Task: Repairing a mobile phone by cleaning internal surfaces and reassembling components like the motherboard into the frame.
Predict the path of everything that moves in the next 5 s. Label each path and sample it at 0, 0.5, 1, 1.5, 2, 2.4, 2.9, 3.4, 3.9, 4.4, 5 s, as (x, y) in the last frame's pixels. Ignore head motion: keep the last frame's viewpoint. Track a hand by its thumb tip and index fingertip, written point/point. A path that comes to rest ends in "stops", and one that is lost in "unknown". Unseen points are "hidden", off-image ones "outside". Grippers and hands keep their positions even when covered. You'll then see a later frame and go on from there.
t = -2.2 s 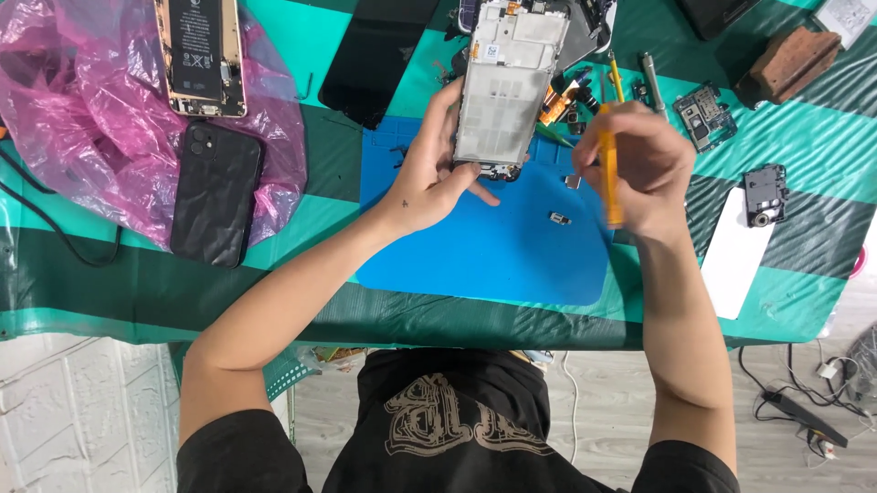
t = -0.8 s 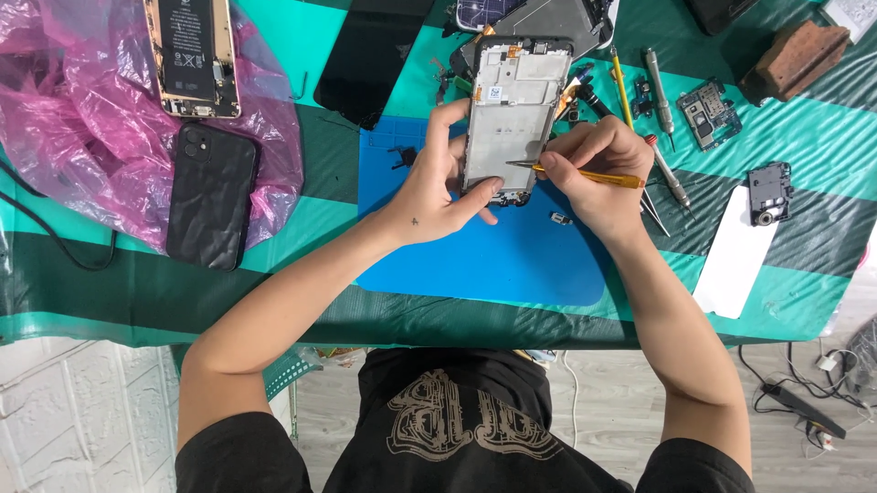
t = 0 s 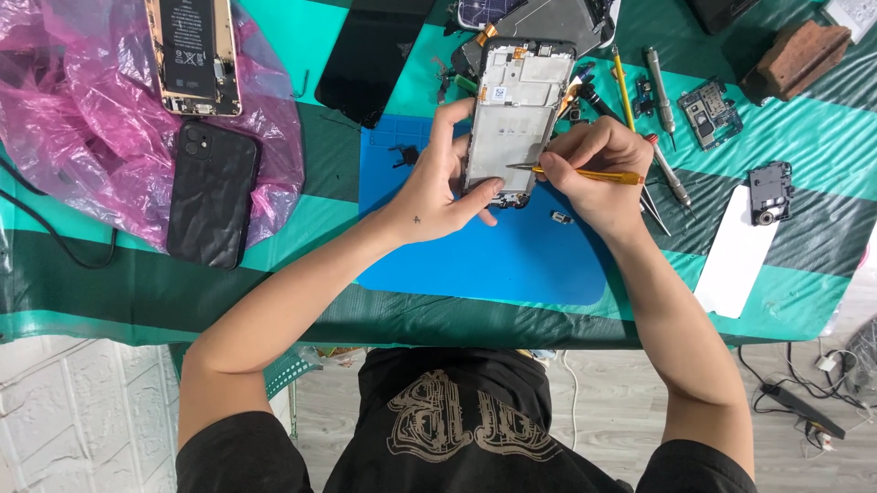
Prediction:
right hand: (537, 157)/(565, 166) (535, 159)/(564, 166) (538, 161)/(564, 167) (536, 158)/(563, 165) (534, 160)/(560, 167) (537, 157)/(563, 166) (534, 163)/(561, 168) (533, 179)/(557, 166) (534, 173)/(563, 168) (532, 179)/(561, 177) (532, 180)/(561, 179)

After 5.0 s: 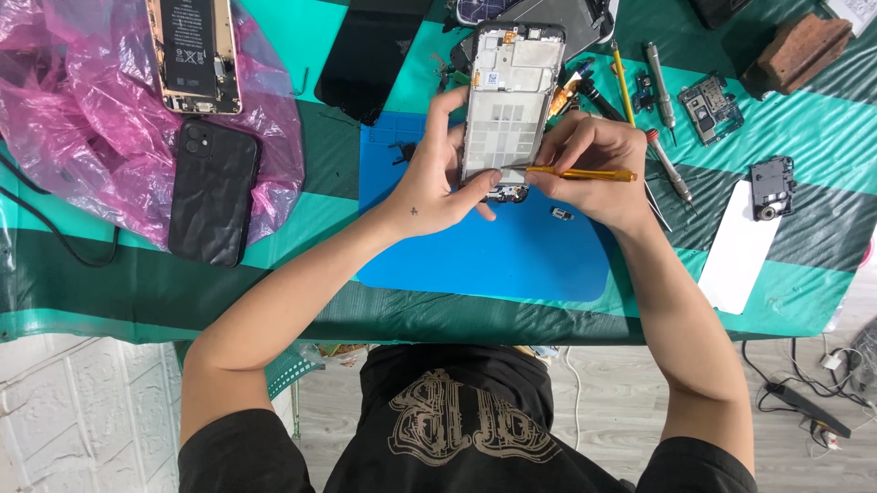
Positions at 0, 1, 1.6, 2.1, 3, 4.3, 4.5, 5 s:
silver and black phone frame: (510, 111) (477, 68) (477, 72) (485, 81) (518, 104) (517, 100) stops
orange-yellow screwdriver: (575, 173) (720, 139) stops
silver screwdriver with red cap: (670, 167) (670, 167) (725, 118) (684, 108) (582, 168) stops
left hand: (501, 178)/(477, 92) (493, 154)/(449, 65) (491, 156)/(445, 67) (500, 170)/(452, 68) (505, 187)/(475, 81) (505, 186)/(473, 77) (505, 186)/(473, 76) (507, 185)/(463, 67)
right hand: (532, 174)/(561, 172) (708, 107)/(747, 110) (709, 151)/(714, 141) (660, 104)/(664, 103) (543, 166)/(572, 163) stops

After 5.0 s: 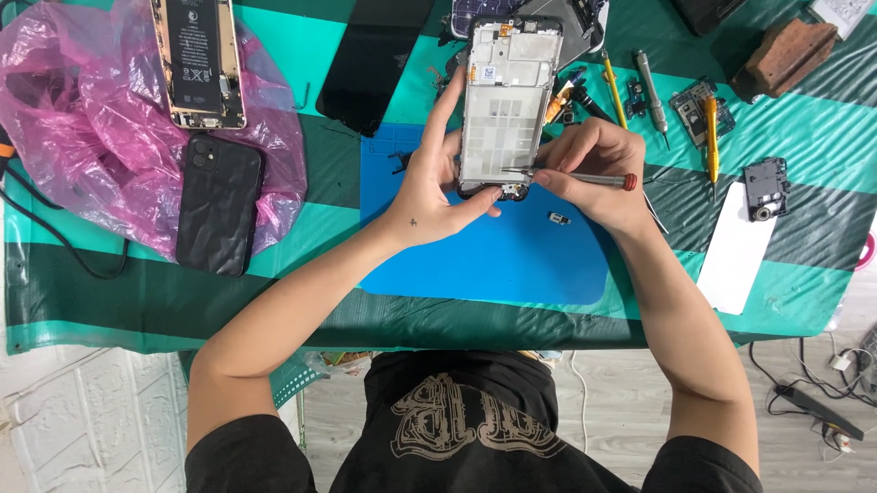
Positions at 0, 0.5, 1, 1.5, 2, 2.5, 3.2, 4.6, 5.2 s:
silver and black phone frame: (507, 107) (510, 108) (511, 110) (513, 109) (513, 110) (513, 114) (512, 108) (487, 98) (507, 104)
silver screwdriver with red cap: (577, 177) (577, 173) (576, 175) (578, 176) (576, 179) (575, 182) (584, 181) hidden (676, 95)
thin yellow scraper tool: (614, 89) (614, 89) (614, 89) (614, 89) (614, 89) (614, 89) (614, 89) (666, 78) (591, 144)
left hand: (503, 191)/(456, 78) (503, 192)/(459, 80) (503, 193)/(463, 84) (503, 193)/(466, 85) (503, 193)/(465, 85) (504, 194)/(465, 86) (503, 191)/(464, 86) (489, 177)/(451, 90) (498, 184)/(466, 92)
right hand: (538, 175)/(565, 172) (540, 168)/(568, 165) (540, 171)/(568, 168) (541, 171)/(571, 169) (540, 173)/(567, 173) (538, 175)/(566, 179) (550, 172)/(578, 174) (657, 96)/(668, 60) (560, 153)/(554, 145)

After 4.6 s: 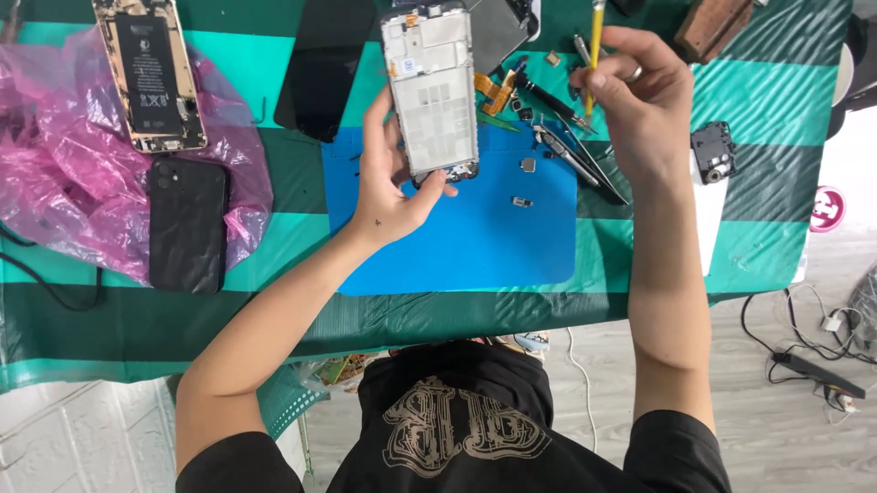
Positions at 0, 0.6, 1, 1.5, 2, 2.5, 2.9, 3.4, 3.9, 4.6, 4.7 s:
silver and black phone frame: (432, 93) (452, 97) (451, 97) (453, 98) (473, 116) (481, 127) stops
thin yellow scraper tool: (593, 58) (533, 125) (530, 138) (531, 152) (542, 129) (529, 138) (530, 142) (531, 156) stops
left hand: (446, 169)/(396, 89) (455, 175)/(410, 90) (454, 178)/(409, 92) (454, 178)/(410, 92) (458, 184)/(434, 94) (467, 198)/(454, 102) stops
right hand: (589, 75)/(595, 42) (506, 137)/(501, 131) (488, 148)/(500, 143) (486, 156)/(500, 153) (501, 150)/(498, 137) (481, 168)/(493, 150) (477, 165)/(498, 151) (471, 167)/(494, 160) (470, 171)/(487, 158) (472, 173)/(489, 142) (472, 173)/(488, 143)

